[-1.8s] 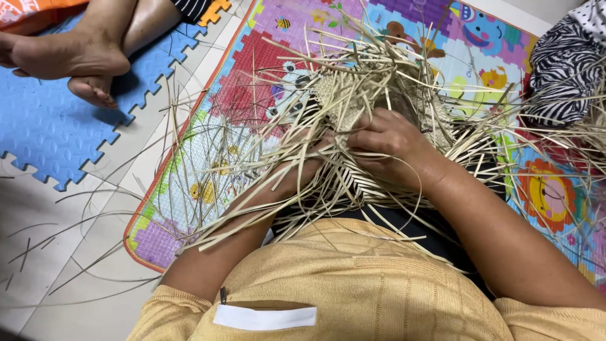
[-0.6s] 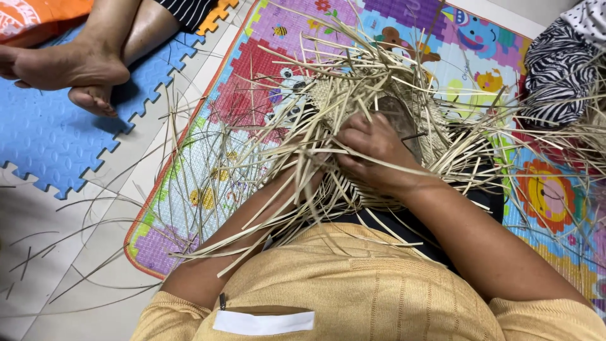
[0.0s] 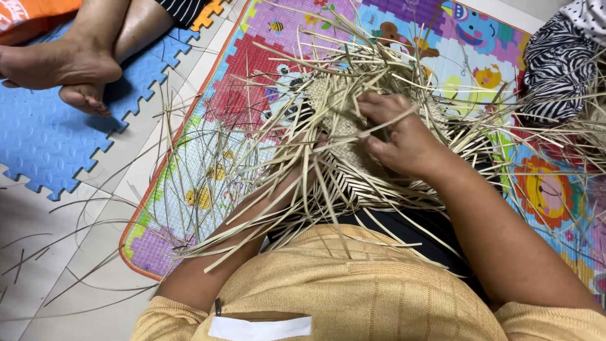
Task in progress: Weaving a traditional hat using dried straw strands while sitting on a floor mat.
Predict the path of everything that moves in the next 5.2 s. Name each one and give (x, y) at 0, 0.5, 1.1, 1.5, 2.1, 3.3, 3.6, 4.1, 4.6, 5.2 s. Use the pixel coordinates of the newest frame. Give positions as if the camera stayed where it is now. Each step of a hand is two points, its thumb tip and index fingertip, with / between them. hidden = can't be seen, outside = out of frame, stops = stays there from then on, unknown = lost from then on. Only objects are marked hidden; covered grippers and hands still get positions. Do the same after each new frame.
left hand: (290, 192)/(292, 176) (292, 192)/(292, 177) (342, 139)/(338, 120) (341, 142)/(335, 122) (333, 145)/(343, 141) (328, 163)/(333, 146) (318, 157)/(334, 145) (330, 148)/(342, 140) (338, 143)/(336, 134) (334, 142)/(331, 132)
right hand: (356, 140)/(356, 107) (360, 160)/(380, 74) (349, 152)/(347, 145) (340, 139)/(334, 132) (356, 90)/(353, 85) (349, 143)/(342, 137) (338, 152)/(337, 146) (355, 157)/(353, 152) (357, 168)/(356, 163) (467, 108)/(501, 86)

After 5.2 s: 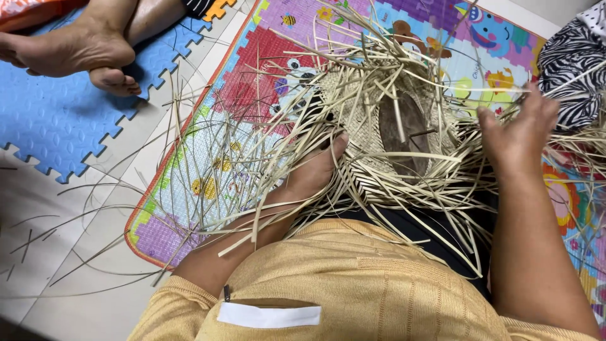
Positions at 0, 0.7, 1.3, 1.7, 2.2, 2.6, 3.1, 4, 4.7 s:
left hand: (347, 135)/(344, 126) (348, 119)/(346, 124) (213, 111)/(227, 122) (118, 140)/(119, 142) (50, 122)/(56, 124) (238, 171)/(247, 168) (266, 188)/(272, 174) stops
right hand: (483, 107)/(519, 86) (370, 147)/(361, 132) (385, 144)/(381, 133) (413, 147)/(409, 132) (388, 134)/(370, 84) (369, 117)/(362, 101) (380, 133)/(361, 122) stops

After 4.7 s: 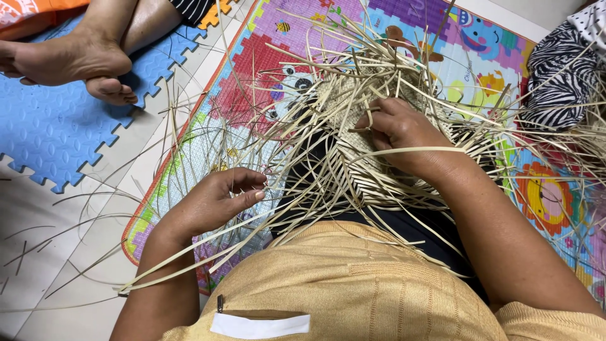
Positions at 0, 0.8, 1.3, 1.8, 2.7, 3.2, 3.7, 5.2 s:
single dried straw strand: hidden hidden hidden hidden hidden (501, 311) (578, 243) (486, 192)
left hand: (263, 192)/(266, 179) (263, 193)/(266, 179) (283, 212)/(278, 216) (124, 186)/(128, 174) (175, 150)/(176, 153) (142, 145)/(152, 137) (274, 317)/(244, 226) (336, 143)/(343, 150)
right hand: (374, 136)/(357, 128) (362, 142)/(346, 134) (408, 102)/(416, 36) (581, 193)/(580, 188) (504, 307)/(512, 305) (497, 295)/(496, 300) (577, 250)/(575, 244) (493, 195)/(487, 190)

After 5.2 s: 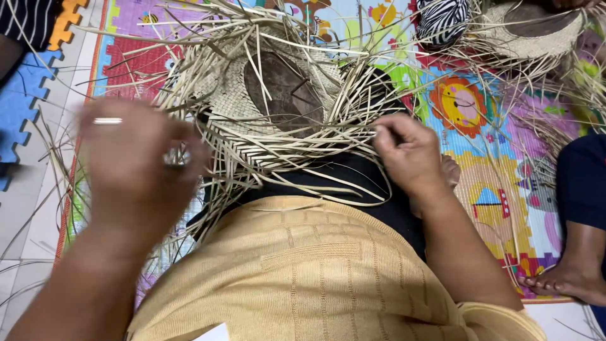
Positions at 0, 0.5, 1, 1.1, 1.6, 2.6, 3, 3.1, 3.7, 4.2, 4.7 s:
single dried straw strand: (373, 129) (459, 130) (463, 116) (447, 104) (391, 121) (486, 115) (430, 106) (414, 103) (286, 82) (226, 93) (236, 96)
right hand: (380, 130)/(373, 127) (456, 139)/(452, 136) (480, 118)/(480, 118) (452, 106)/(450, 106) (321, 125)/(314, 114) (488, 111)/(476, 118) (337, 139)/(324, 132) (297, 166)/(280, 159) (307, 72)/(304, 70) (263, 76)/(250, 79) (263, 76)/(257, 77)

